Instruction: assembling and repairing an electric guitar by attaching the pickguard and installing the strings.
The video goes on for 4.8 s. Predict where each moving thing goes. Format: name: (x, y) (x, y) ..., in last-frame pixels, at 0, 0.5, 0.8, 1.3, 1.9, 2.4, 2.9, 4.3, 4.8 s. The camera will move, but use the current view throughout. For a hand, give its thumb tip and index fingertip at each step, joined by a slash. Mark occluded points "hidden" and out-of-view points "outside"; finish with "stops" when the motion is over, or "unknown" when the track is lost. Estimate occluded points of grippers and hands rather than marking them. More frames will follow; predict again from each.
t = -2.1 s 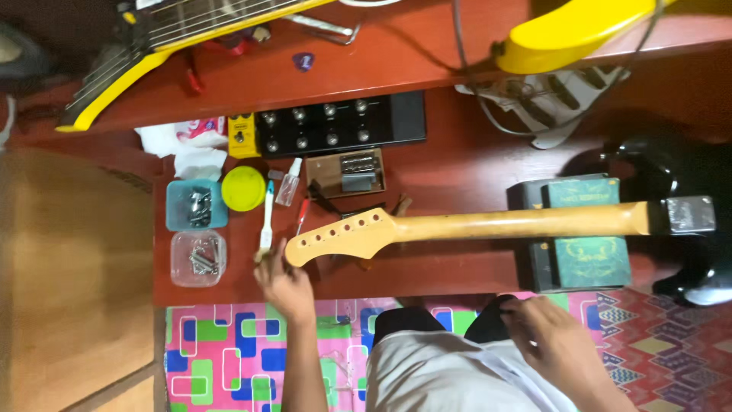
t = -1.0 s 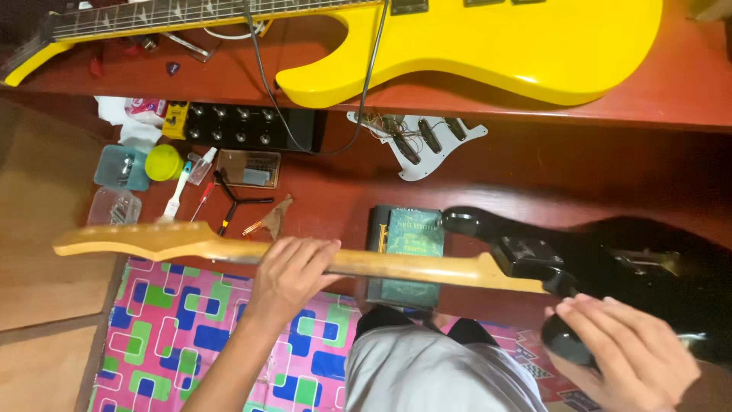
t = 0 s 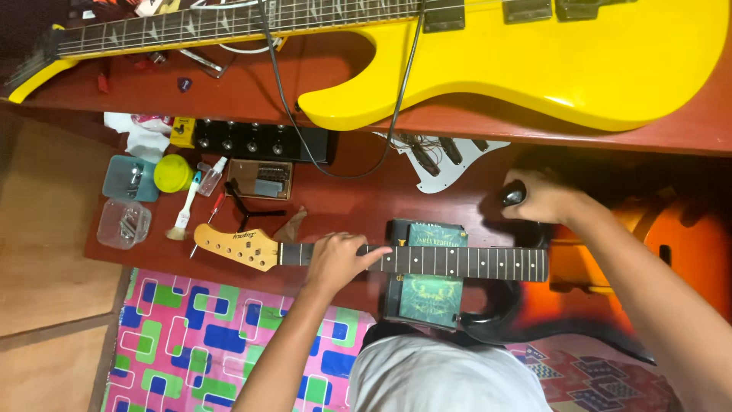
white pickguard with pickups: (444, 156) (444, 156) (438, 164) (422, 165) (395, 244) (526, 366) (721, 396) (591, 250) (595, 248)
left hand: (386, 253)/(361, 252) (368, 191)/(368, 181) (390, 147)/(390, 145) (380, 159)/(374, 147) (348, 237)/(346, 219) (469, 314)/(487, 294) (703, 359)/(710, 308) (544, 226)/(522, 218) (554, 238)/(540, 220)
right hand: (501, 213)/(503, 194) (492, 183)/(501, 156) (477, 145)/(486, 128) (467, 155)/(468, 148) (450, 269)/(446, 254) (503, 326)/(487, 325) (655, 369)/(627, 350) (642, 234)/(636, 228) (642, 241)/(647, 230)

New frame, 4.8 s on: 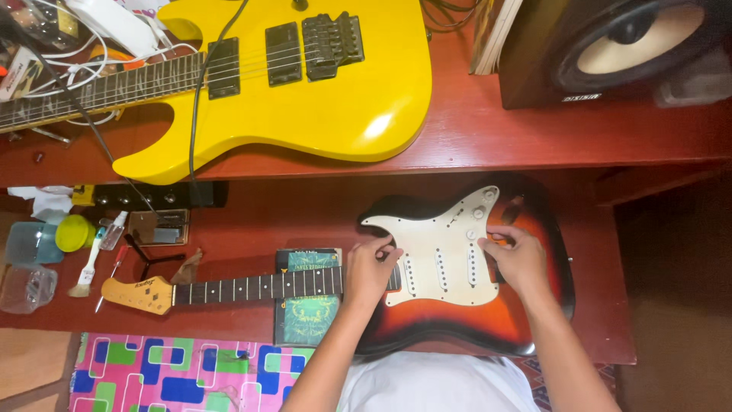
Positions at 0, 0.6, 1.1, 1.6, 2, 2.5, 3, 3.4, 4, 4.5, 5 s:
sunburst electric guitar: (383, 278) (383, 278) (383, 275) (394, 277) (394, 278) (387, 276) (375, 269) (356, 273) (377, 274) stops
stack of books with green cover: (309, 298) (309, 298) (309, 298) (309, 298) (309, 298) (311, 291) (297, 282) (287, 280) stops
left hand: (402, 252)/(392, 238) (393, 294)/(388, 260) (344, 295)/(363, 257) (357, 297)/(373, 261) (350, 302)/(359, 272) (344, 341)/(292, 304) (317, 323)/(272, 292) (305, 332)/(263, 295) (389, 298)/(379, 255) (388, 294)/(388, 253) (402, 302)/(393, 259)
right hand: (481, 244)/(487, 233) (482, 291)/(488, 264) (528, 261)/(565, 242) (548, 266)/(577, 252) (499, 273)/(519, 233) (364, 294)/(368, 260) (349, 288)/(356, 254) (338, 296)/(343, 246) (462, 306)/(478, 291) (460, 318)/(475, 289) (486, 291)/(488, 281)

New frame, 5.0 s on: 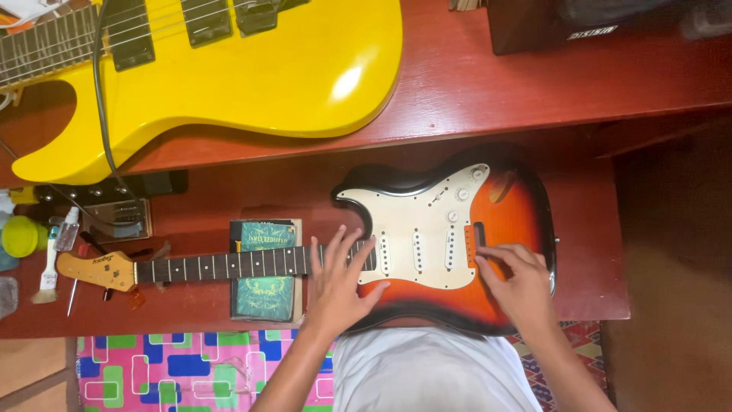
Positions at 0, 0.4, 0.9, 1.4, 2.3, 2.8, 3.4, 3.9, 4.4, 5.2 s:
white pickguard with pickups: (417, 235) (412, 221) (414, 221) (413, 223) (413, 217) (421, 233) stops
thin piece of wire: hidden hidden (474, 245) (504, 246) (599, 216) hidden hidden hidden hidden hidden
left hand: (388, 284)/(375, 239) (462, 283)/(467, 233) (459, 284)/(468, 232) (460, 287)/(467, 235) (464, 253)/(474, 240) (397, 259)/(401, 237) (371, 285)/(358, 255) (356, 285)/(348, 271) (357, 286)/(350, 275) (361, 286)/(355, 274)
right hand: (476, 263)/(479, 253) (470, 254)/(474, 251) (480, 255)/(485, 250) (529, 245)/(529, 241) (627, 243)/(627, 247) (647, 285)/(658, 274) (488, 195)/(494, 165) (493, 230)/(494, 193) (441, 297)/(468, 248) (461, 294)/(474, 273)

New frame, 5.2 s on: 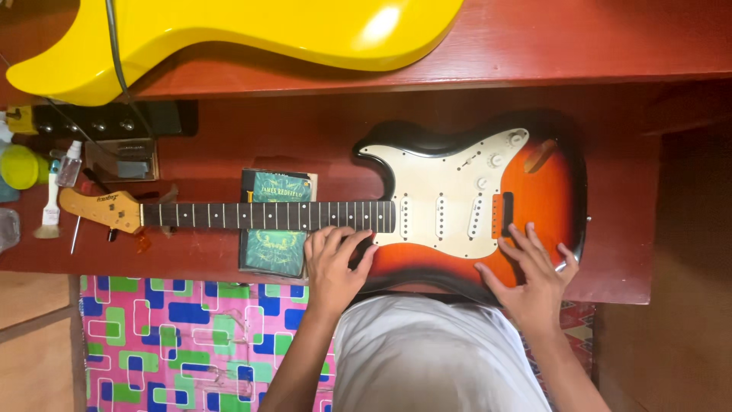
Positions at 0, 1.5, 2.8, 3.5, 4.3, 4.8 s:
left hand: (375, 248)/(369, 235) (18, 304)/(26, 300) outside outside outside outside
right hand: (478, 265)/(495, 244) (35, 347)/(45, 343) outside (5, 215)/(2, 215) outside outside/(4, 220)

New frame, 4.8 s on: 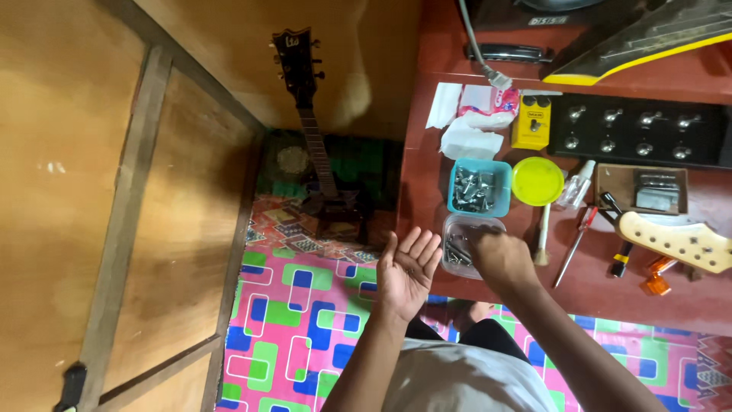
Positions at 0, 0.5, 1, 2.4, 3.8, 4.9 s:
sunburst electric guitar: (692, 244) (692, 244) (692, 244) (692, 244) outside outside
red-handled screwdriver: (576, 244) (576, 244) (576, 244) (580, 239) outside outside
small pickguard screws: (407, 272) (407, 275) (453, 281) hidden hidden hidden
left hand: (394, 237)/(418, 230) (390, 242)/(416, 231) (437, 237)/(467, 232) (534, 260)/(533, 289) outside outside
right hand: (470, 241)/(476, 244) (468, 238)/(467, 241) (464, 290)/(456, 273) (577, 260)/(581, 241) outside outside

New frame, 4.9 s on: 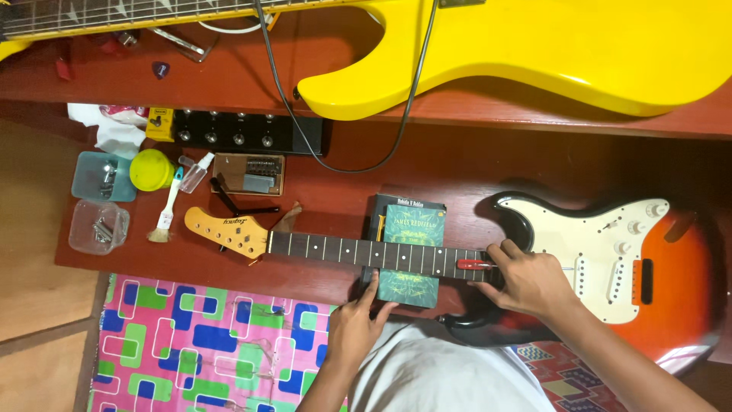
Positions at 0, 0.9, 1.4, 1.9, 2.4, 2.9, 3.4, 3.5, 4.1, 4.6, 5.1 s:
red-handled screwdriver: (489, 265) (490, 264) (489, 263) (443, 248) (394, 254) (387, 239) (412, 219) (412, 224) (403, 232) (364, 255) (415, 224)
small pickguard screws: hidden hidden hidden (403, 259) (392, 261) (380, 263) (352, 249) (353, 250) (357, 249) hidden hidden
left hand: (394, 307)/(376, 272) (407, 256)/(399, 258) (419, 237)/(430, 223) (397, 226)/(413, 225) (382, 233)/(416, 210) (374, 230)/(416, 215) (346, 225)/(378, 203) (345, 225)/(378, 204) (353, 225)/(389, 207) (363, 224)/(401, 206) (363, 207)/(380, 201)
right hand: (476, 284)/(496, 256) (476, 293)/(489, 258) (472, 288)/(489, 257) (427, 264)/(436, 264) (403, 264)/(405, 259) (393, 266)/(398, 253) (410, 240)/(411, 230) (415, 236)/(414, 228) (393, 247)/(396, 240) (373, 265)/(379, 260) (418, 231)/(424, 228)

